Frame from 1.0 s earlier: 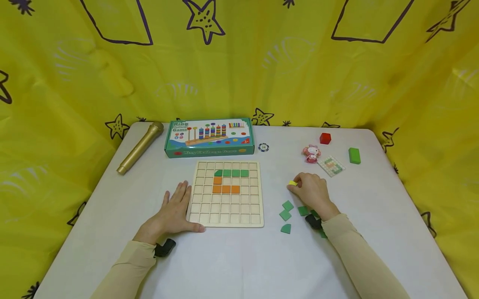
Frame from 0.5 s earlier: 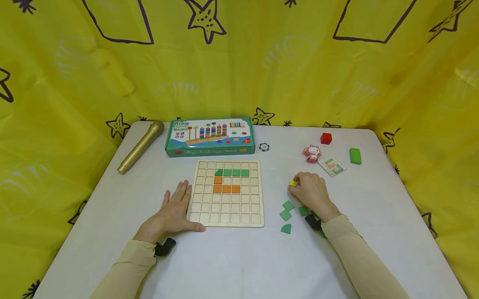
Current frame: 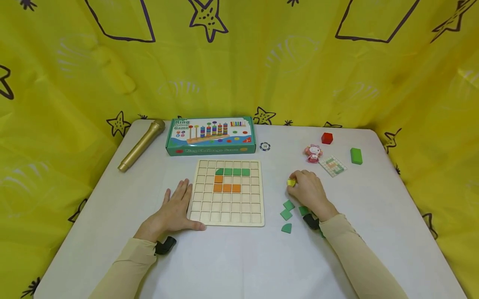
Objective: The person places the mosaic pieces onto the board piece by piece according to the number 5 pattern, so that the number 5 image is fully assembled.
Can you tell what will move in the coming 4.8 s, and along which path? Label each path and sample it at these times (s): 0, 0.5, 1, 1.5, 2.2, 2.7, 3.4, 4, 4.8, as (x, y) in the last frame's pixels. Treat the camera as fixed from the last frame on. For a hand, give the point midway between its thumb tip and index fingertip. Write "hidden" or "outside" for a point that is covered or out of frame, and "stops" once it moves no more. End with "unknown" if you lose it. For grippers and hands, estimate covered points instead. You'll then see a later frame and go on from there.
yellow quarter-circle tile: (291, 183) (254, 186) (244, 190) stops
green square tile: (289, 205) (289, 205) (289, 205) (289, 205) (289, 205) (289, 204) (290, 202) (292, 198) (267, 194)
right hand: (294, 184) (257, 187) (248, 190) (253, 189) (290, 203) (293, 204) (293, 204) (295, 199) (272, 196)

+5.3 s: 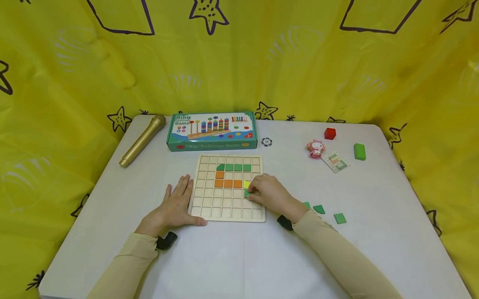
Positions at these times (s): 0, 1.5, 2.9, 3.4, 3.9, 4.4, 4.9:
green square tile: hidden (290, 204) (246, 202) stops
right hand: (251, 196) (294, 206) (249, 204) (249, 205) (289, 199) (319, 210) (322, 210)

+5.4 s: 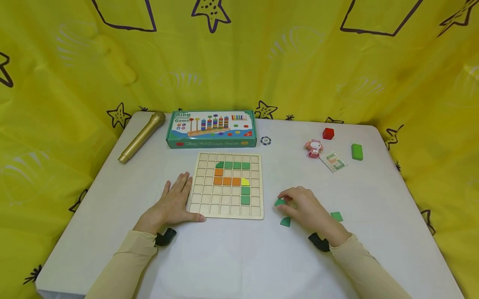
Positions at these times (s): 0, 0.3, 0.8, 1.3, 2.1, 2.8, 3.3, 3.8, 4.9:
green quarter-circle tile: (280, 202) (257, 207) (246, 207) stops
green square tile: (303, 205) (303, 205) (303, 205) (303, 205) (303, 205) (304, 205) (304, 205) (286, 200) (235, 210)
right hand: (282, 205) (258, 210) (248, 209) (247, 209) (247, 211) (283, 198) (308, 207) (290, 203) (238, 214)

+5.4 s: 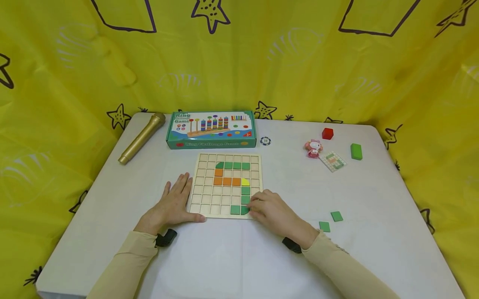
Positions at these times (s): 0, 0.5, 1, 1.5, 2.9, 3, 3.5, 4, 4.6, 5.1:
green square tile: (324, 226) (324, 226) (324, 224) (287, 209) (224, 209) stops
green square tile: (337, 216) (337, 216) (337, 216) (337, 216) (337, 216) (337, 216) (336, 216) (336, 216) (295, 201) (240, 197)
right hand: (253, 213) (318, 216) (325, 227) (290, 211) (227, 213) (229, 212) (304, 204) (339, 216) (298, 204) (241, 200)

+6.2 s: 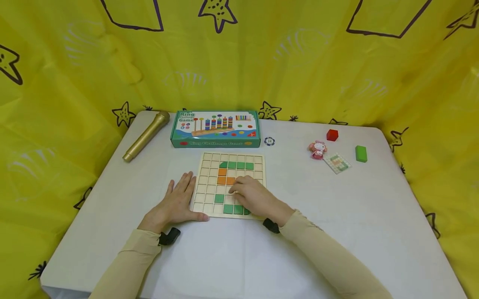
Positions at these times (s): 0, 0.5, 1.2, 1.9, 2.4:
green quarter-circle tile: (290, 222) (290, 222) (288, 216) (241, 209) (218, 208)
right hand: (235, 196) (290, 216) (291, 221) (244, 211) (221, 211)

